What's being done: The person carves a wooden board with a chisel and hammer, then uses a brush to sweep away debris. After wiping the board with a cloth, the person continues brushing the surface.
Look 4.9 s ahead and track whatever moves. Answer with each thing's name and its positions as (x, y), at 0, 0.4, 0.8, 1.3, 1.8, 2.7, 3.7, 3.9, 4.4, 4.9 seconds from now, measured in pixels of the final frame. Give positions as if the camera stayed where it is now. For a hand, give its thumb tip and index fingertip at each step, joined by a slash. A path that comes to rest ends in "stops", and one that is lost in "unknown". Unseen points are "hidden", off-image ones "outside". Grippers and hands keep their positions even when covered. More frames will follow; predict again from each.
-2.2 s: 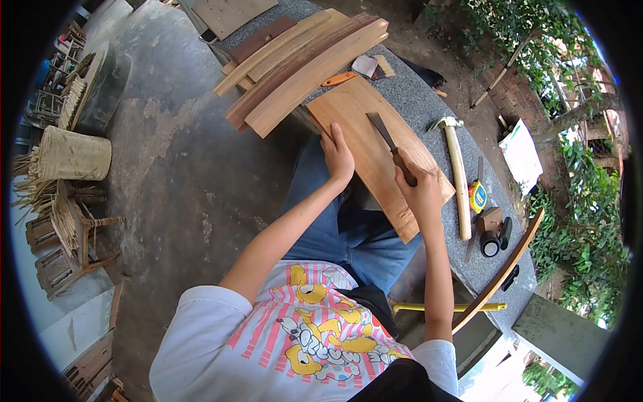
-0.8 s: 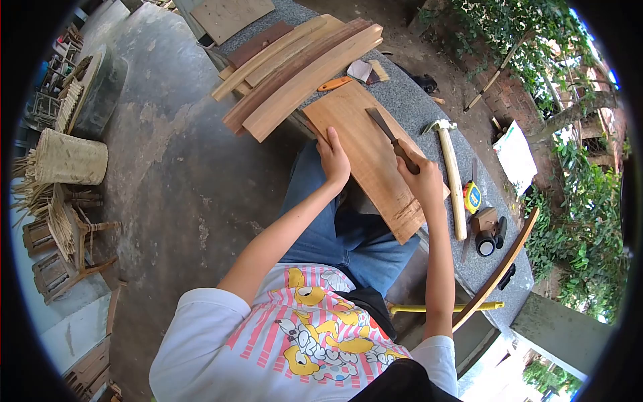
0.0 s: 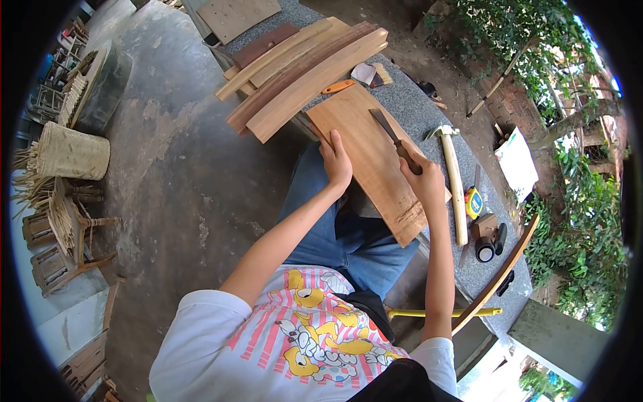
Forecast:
wood-handled chisel: (397, 142) (395, 139) (390, 134) (389, 137) (385, 132) (406, 171) (396, 184) (398, 188) (394, 177) (392, 175)
right hand: (402, 161)/(404, 142) (399, 158)/(401, 141) (395, 154)/(397, 136) (392, 156)/(396, 138) (390, 151)/(393, 135) (409, 192)/(414, 175) (398, 207)/(403, 189) (400, 210)/(406, 192) (398, 201)/(404, 184) (394, 198)/(399, 180)

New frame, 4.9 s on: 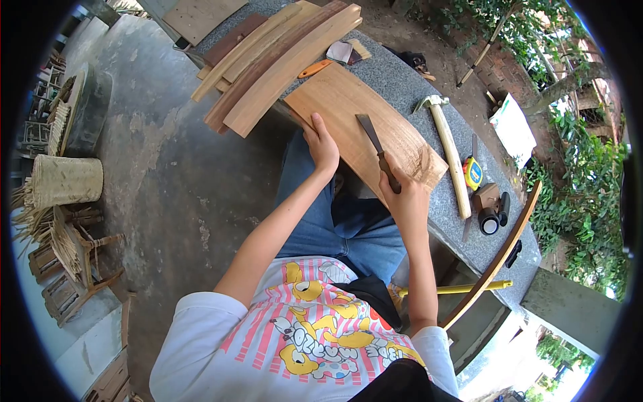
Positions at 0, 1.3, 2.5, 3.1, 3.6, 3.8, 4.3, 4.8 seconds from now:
wood-handled chisel: (380, 153) (378, 157) (392, 141) (377, 126) (374, 120) (376, 123) (380, 127) (371, 121)
right hand: (385, 177)/(388, 157) (383, 180)/(388, 159) (401, 164)/(402, 145) (387, 147)/(387, 129) (385, 142)/(384, 123) (386, 143)/(385, 125) (388, 148)/(388, 132) (380, 141)/(382, 124)

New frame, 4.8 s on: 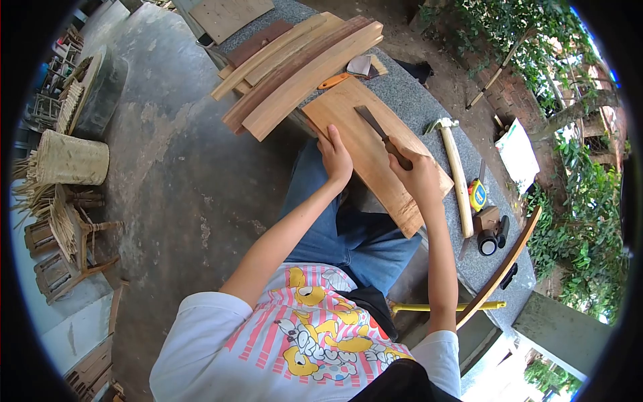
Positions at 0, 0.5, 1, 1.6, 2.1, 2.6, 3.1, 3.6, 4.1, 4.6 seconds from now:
wood-handled chisel: (385, 138) (385, 140) (383, 139) (382, 139) (380, 143) (373, 137) (377, 167) (371, 166) (365, 156) (362, 154)
right hand: (392, 158)/(395, 142) (391, 160)/(393, 142) (389, 160)/(390, 142) (387, 160)/(389, 141) (384, 164)/(387, 144) (377, 158)/(380, 140) (380, 190)/(385, 169) (375, 190)/(380, 169) (369, 180)/(373, 160) (367, 177)/(372, 157)

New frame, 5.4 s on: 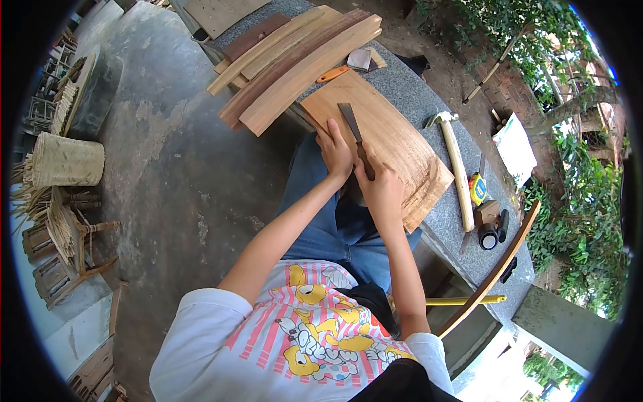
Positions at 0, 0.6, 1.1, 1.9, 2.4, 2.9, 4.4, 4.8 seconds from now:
wood-handled chisel: (359, 141) (355, 136) (352, 140) (346, 133) (344, 130) (351, 140) (359, 145) (357, 145)
right hand: (362, 163)/(368, 145) (356, 155)/(363, 136) (354, 162)/(361, 141) (350, 155)/(356, 136) (348, 150)/(353, 130) (354, 159)/(359, 140) (362, 167)/(369, 149) (358, 166)/(366, 146)

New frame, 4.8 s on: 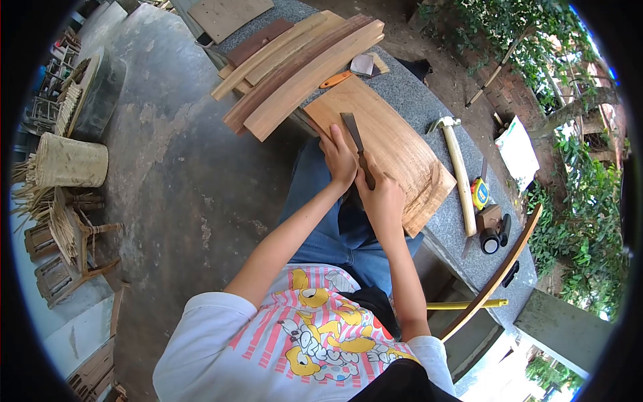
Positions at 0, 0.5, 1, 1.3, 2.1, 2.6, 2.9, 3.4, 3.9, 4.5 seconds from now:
wood-handled chisel: (360, 151) (365, 160) (362, 153) (360, 145) (358, 143) (369, 152) (367, 144) (366, 138) stops
right hand: (361, 171)/(368, 152) (365, 181)/(372, 161) (364, 175)/(371, 157) (360, 165)/(366, 146) (359, 163)/(365, 145) (371, 174)/(377, 156) (370, 166)/(375, 147) (368, 159)/(374, 140) stops

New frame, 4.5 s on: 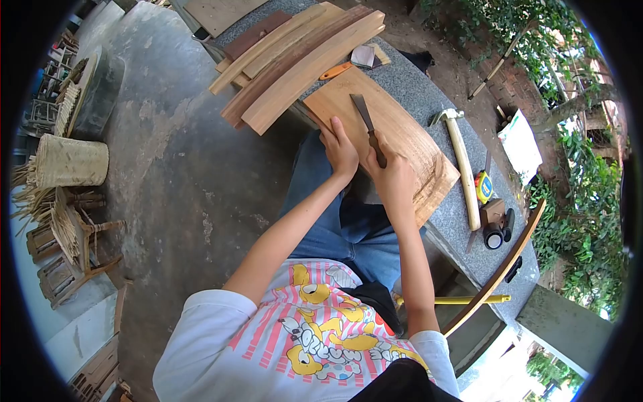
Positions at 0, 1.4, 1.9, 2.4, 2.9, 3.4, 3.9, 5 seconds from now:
wood-handled chisel: (371, 131) (389, 162) (388, 154) (380, 137) (379, 129) (374, 119) (376, 124) (383, 119)
right hand: (372, 151)/(379, 133) (392, 184)/(397, 164) (390, 176)/(397, 155) (384, 159)/(391, 139) (383, 150)/(388, 133) (377, 139)/(382, 122) (380, 141)/(383, 124) (387, 145)/(396, 128)

